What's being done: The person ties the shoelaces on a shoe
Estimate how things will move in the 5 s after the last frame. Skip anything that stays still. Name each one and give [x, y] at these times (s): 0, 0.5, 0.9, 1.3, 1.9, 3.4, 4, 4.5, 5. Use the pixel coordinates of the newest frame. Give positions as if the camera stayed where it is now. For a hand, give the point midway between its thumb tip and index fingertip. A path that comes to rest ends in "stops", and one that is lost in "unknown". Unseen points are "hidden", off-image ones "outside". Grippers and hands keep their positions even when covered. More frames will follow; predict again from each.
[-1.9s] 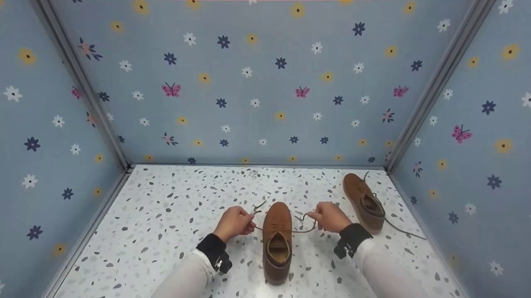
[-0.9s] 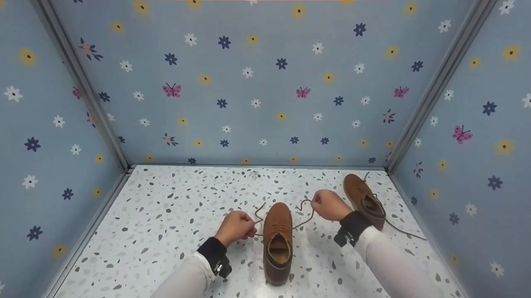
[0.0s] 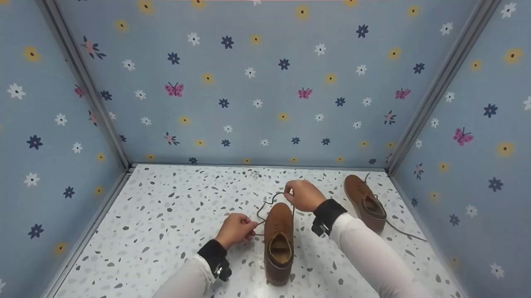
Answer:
brown shoelace: [280, 229] [277, 226] [277, 226] [276, 227] [269, 225] [275, 222] stops
right hand: [279, 192] [266, 197] [275, 200] [274, 215] [266, 232] [277, 222] [278, 221] stops

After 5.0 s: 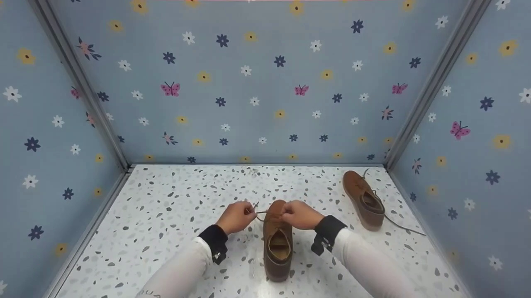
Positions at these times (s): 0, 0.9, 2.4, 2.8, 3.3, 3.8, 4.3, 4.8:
left hand: [248, 212] [251, 213] [269, 230] [272, 232] [276, 232] [279, 240] [280, 247] [267, 225]
right hand: [278, 214] [281, 207] stops

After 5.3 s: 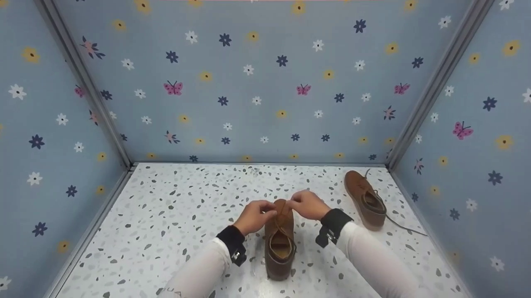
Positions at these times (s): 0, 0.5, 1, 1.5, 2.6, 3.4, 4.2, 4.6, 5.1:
left hand: [271, 206] [271, 211] [271, 215] [279, 215] [278, 216] [277, 216] stops
right hand: [284, 203] [285, 202] [285, 200] [282, 200] [280, 195] [286, 211] [283, 232] [284, 230] [285, 226]

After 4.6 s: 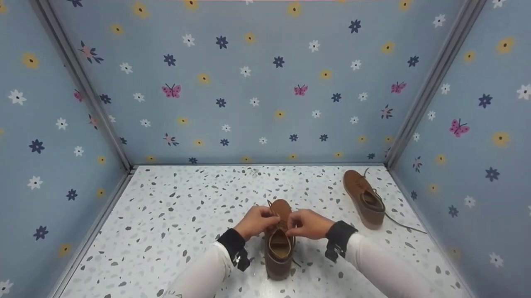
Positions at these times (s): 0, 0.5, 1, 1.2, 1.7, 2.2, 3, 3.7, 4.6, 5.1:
left hand: [273, 216] [272, 216] [271, 216] [272, 216] [272, 216] [272, 216] [272, 223] [272, 223] [262, 208] [266, 206]
right hand: [284, 229] [285, 225] [285, 222] [285, 221] stops

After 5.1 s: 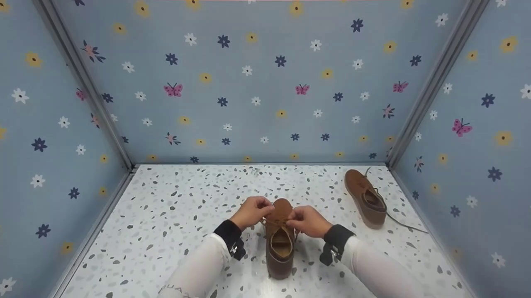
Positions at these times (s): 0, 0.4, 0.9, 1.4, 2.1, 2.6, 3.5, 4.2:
left hand: [267, 205] [275, 214] [275, 215] [274, 216] [272, 217] stops
right hand: [282, 220] [282, 220] [282, 220] [281, 219] [285, 228] [278, 235] [280, 237] [291, 217]

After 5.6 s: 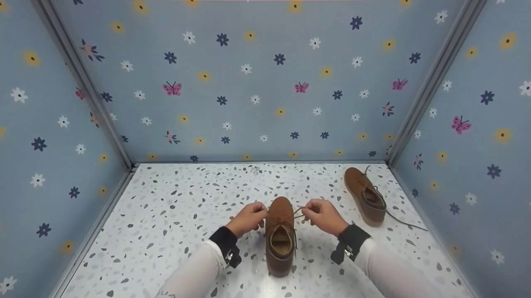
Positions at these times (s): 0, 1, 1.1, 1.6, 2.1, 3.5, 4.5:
left hand: [261, 211] [268, 209] [267, 209] [260, 210] [256, 211] [244, 215] [249, 219]
right hand: [297, 208] [298, 213] [299, 213] [304, 212] [309, 213] [313, 215] [312, 218]

